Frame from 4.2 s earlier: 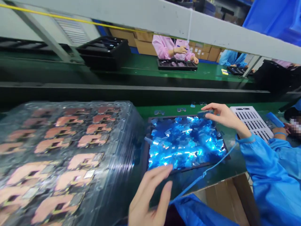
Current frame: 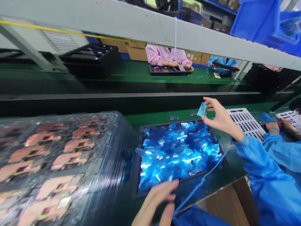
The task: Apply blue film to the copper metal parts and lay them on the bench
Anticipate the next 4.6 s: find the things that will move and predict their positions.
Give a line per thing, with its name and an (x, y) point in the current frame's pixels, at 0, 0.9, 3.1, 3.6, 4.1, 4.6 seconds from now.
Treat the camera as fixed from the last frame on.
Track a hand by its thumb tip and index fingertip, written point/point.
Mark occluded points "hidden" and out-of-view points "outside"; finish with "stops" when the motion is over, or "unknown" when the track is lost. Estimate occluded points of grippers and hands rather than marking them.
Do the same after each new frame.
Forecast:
metal plate with blue film 2: (202, 110) (164, 175) hidden hidden hidden hidden
metal plate with blue film 3: hidden hidden hidden hidden (206, 111) (180, 163)
left hand: (182, 189)/(175, 171) (167, 183)/(162, 174) unknown
right hand: (203, 117)/(203, 98) (168, 174)/(163, 171) (219, 117)/(218, 117) (211, 107)/(213, 104) (206, 117)/(205, 98) (179, 165)/(182, 161)

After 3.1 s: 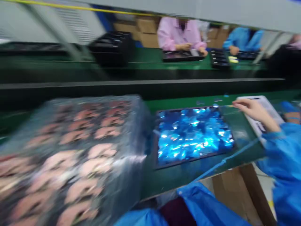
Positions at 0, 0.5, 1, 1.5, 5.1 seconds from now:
metal plate with blue film 3: hidden hidden (222, 97) (196, 142) hidden
right hand: (234, 105)/(234, 105) (226, 96)/(228, 93) (221, 104)/(222, 84) (195, 143)/(197, 141) (220, 111)/(221, 89)

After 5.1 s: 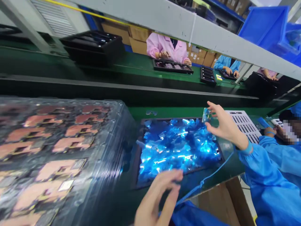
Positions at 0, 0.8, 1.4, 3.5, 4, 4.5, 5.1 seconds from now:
metal plate with blue film 4: (206, 116) (168, 167) (159, 172) hidden hidden hidden hidden
metal plate with blue film 5: hidden hidden hidden hidden hidden (179, 180) (156, 171)
left hand: (180, 171)/(181, 160) (170, 171)/(169, 170) (155, 176)/(158, 164) unknown
right hand: (207, 123)/(208, 103) (173, 166)/(169, 164) (174, 182)/(166, 185) (213, 112)/(214, 109) (213, 111)/(215, 110) (179, 185)/(176, 180) (162, 173)/(164, 169)

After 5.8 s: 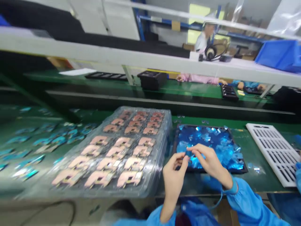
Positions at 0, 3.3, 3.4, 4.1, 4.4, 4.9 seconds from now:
metal plate with blue film 6: hidden (206, 117) (190, 145) (186, 155) stops
right hand: (193, 154)/(187, 152) (204, 123)/(205, 112) (194, 150)/(183, 131) (189, 151)/(185, 153) (189, 152)/(187, 153) (194, 163)/(187, 165)

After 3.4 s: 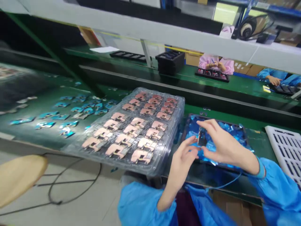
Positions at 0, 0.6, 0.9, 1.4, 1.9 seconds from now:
metal plate with blue film 6: (201, 137) (195, 147) (195, 145) (194, 145) (190, 141)
left hand: (197, 149)/(195, 139) (196, 152)/(195, 150) (197, 152)/(195, 144) (193, 148)/(191, 142) (193, 142)/(189, 140)
right hand: (205, 144)/(197, 121) (199, 143)/(195, 144) (200, 144)/(197, 144) (202, 156)/(195, 156) (222, 156)/(219, 155)

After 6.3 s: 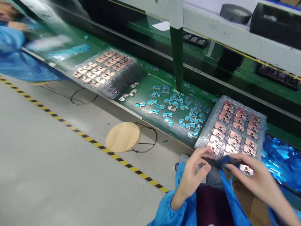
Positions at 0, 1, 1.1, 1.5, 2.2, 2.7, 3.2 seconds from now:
copper-faced plate with blue back: (173, 108) (173, 108) (173, 108) (169, 108) (164, 105) (169, 109) hidden
left hand: (208, 162)/(209, 148) (157, 122)/(156, 123) (156, 122)/(156, 122) (153, 121)/(153, 120) (161, 109)/(161, 106) (166, 110)/(166, 109) (177, 108)/(182, 104)

